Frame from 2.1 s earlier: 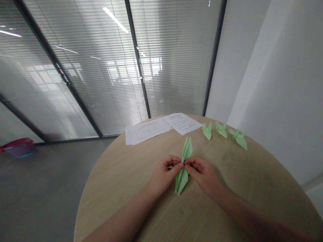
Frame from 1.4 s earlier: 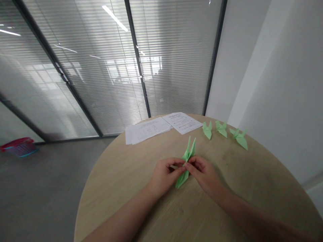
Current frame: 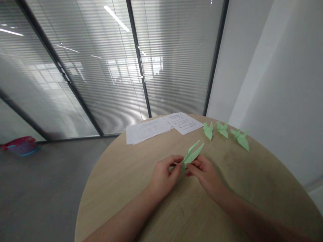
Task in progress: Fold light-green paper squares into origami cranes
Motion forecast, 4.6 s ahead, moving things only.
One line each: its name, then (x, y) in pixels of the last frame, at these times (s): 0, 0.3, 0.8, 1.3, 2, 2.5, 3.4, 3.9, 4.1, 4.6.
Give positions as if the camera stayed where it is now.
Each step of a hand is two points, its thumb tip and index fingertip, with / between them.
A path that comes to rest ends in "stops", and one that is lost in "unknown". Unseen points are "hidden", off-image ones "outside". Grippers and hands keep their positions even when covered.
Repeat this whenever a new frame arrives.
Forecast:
light-green origami crane: (190, 158) (187, 162) (184, 166) (184, 169) (183, 178) (183, 191) (189, 169) (193, 172) (190, 170) (185, 167)
left hand: (180, 165)/(186, 160) (182, 163)/(184, 165) (183, 161)/(180, 166) (185, 164)/(182, 165) (184, 162)/(182, 169) (180, 158)/(179, 162) (184, 169)/(188, 167) (188, 177)/(191, 172) (186, 170)/(188, 171) (182, 162)/(182, 167)
right hand: (185, 164)/(186, 160) (184, 165)/(184, 163) (184, 163)/(183, 165) (184, 165)/(183, 167) (180, 171)/(178, 176) (178, 186)/(186, 193) (188, 158)/(186, 163) (186, 160)/(187, 165) (186, 159)/(186, 167) (184, 166)/(182, 169)

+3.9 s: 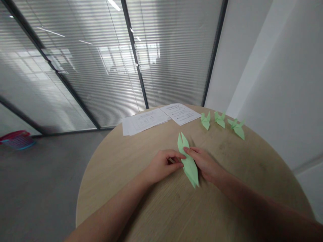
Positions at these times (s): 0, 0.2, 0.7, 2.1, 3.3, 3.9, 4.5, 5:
light-green origami crane: (188, 161) (185, 159) (180, 156) (180, 150) (179, 147) (178, 152) (179, 151) (182, 147)
left hand: (183, 166)/(186, 161) (182, 159)/(184, 160) (177, 152)/(177, 157) (176, 150)/(177, 151) (177, 152)/(178, 156) (177, 151)/(176, 157) (174, 146)/(177, 153) (182, 155)/(180, 156)

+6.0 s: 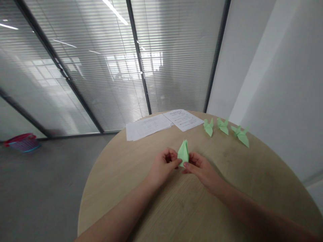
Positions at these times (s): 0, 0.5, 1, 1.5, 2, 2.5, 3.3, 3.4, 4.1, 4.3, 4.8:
light-green origami crane: (183, 155) (185, 159) (186, 164) (184, 159) (183, 165) (183, 170) (182, 176) (182, 177) (186, 157) (185, 155) (184, 159)
left hand: (184, 160)/(177, 160) (178, 161)/(180, 160) (176, 162)/(181, 162) (183, 160)/(181, 163) (183, 160)/(180, 165) (185, 161)/(182, 167) (186, 163)/(184, 168) (182, 157)/(180, 161) (184, 162)/(181, 149) (180, 162)/(182, 153) (179, 164)/(184, 164)
right hand: (182, 164)/(182, 161) (183, 167)/(186, 158) (189, 165)/(187, 161) (182, 163)/(183, 165) (181, 166)/(184, 173) (179, 168)/(182, 178) (177, 174)/(185, 185) (176, 177)/(186, 187) (182, 163)/(180, 160) (182, 165)/(180, 158) (188, 157)/(182, 155)

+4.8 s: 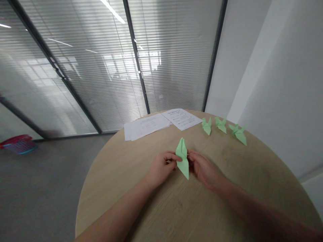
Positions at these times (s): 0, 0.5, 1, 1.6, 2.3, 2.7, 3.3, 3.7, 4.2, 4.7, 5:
light-green origami crane: (183, 158) (181, 160) (180, 157) (178, 160) (181, 157) (183, 158) (180, 158) (180, 157) (181, 157) (182, 160) (182, 165)
left hand: (177, 163)/(182, 163) (180, 160)/(177, 160) (177, 157)/(173, 157) (179, 154)/(178, 158) (180, 159)/(180, 159) (182, 160)/(180, 160) (179, 157)/(176, 151) (179, 156)/(177, 161) (177, 159)/(175, 158) (183, 157)/(179, 158) (182, 159)/(177, 155)
right hand: (186, 156)/(180, 154) (181, 162)/(179, 154) (182, 160)/(182, 161) (181, 164)/(180, 163) (183, 160)/(185, 156) (186, 159)/(184, 159) (182, 159)/(181, 162) (181, 160)/(183, 163) (182, 160)/(185, 162) (182, 159)/(187, 159) (180, 161)/(180, 158)

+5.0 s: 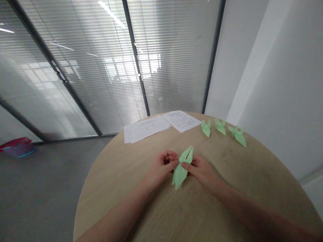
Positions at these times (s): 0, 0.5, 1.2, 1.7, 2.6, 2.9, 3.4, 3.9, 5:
light-green origami crane: (182, 167) (181, 178) (184, 182) (184, 180) (184, 175) (183, 175) (184, 175) (184, 173) (188, 182)
left hand: (182, 161)/(177, 158) (178, 160)/(178, 154) (176, 160)/(175, 159) (175, 160)/(175, 160) (178, 163)/(180, 163) (178, 162)/(179, 165) (179, 164)/(179, 161) (177, 163)/(180, 161) (184, 175)/(189, 177)
right hand: (180, 163)/(180, 160) (175, 177)/(175, 173) (178, 176)/(177, 176) (178, 174)/(177, 174) (180, 170)/(180, 173) (180, 171)/(181, 175) (182, 170)/(181, 173) (183, 169)/(184, 174) (189, 176)/(184, 177)

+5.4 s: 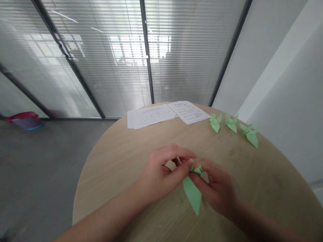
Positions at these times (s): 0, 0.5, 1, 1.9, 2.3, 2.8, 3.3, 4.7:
light-green origami crane: (193, 184) (194, 178) (194, 179) (198, 178) (198, 179) (197, 178) (198, 178) (184, 166)
left hand: (191, 162)/(197, 160) (188, 154)/(190, 148) (184, 153)/(189, 154) (185, 160)/(188, 164) (189, 159)/(192, 158) (187, 157)/(191, 158) (187, 159)/(191, 161) (182, 147)/(180, 151)
right hand: (189, 173)/(188, 176) (188, 165)/(184, 165) (187, 165)/(185, 165) (192, 158)/(191, 164) (193, 157)/(192, 164) (192, 156)/(189, 161) (192, 157)/(190, 163) (186, 155)/(182, 157)

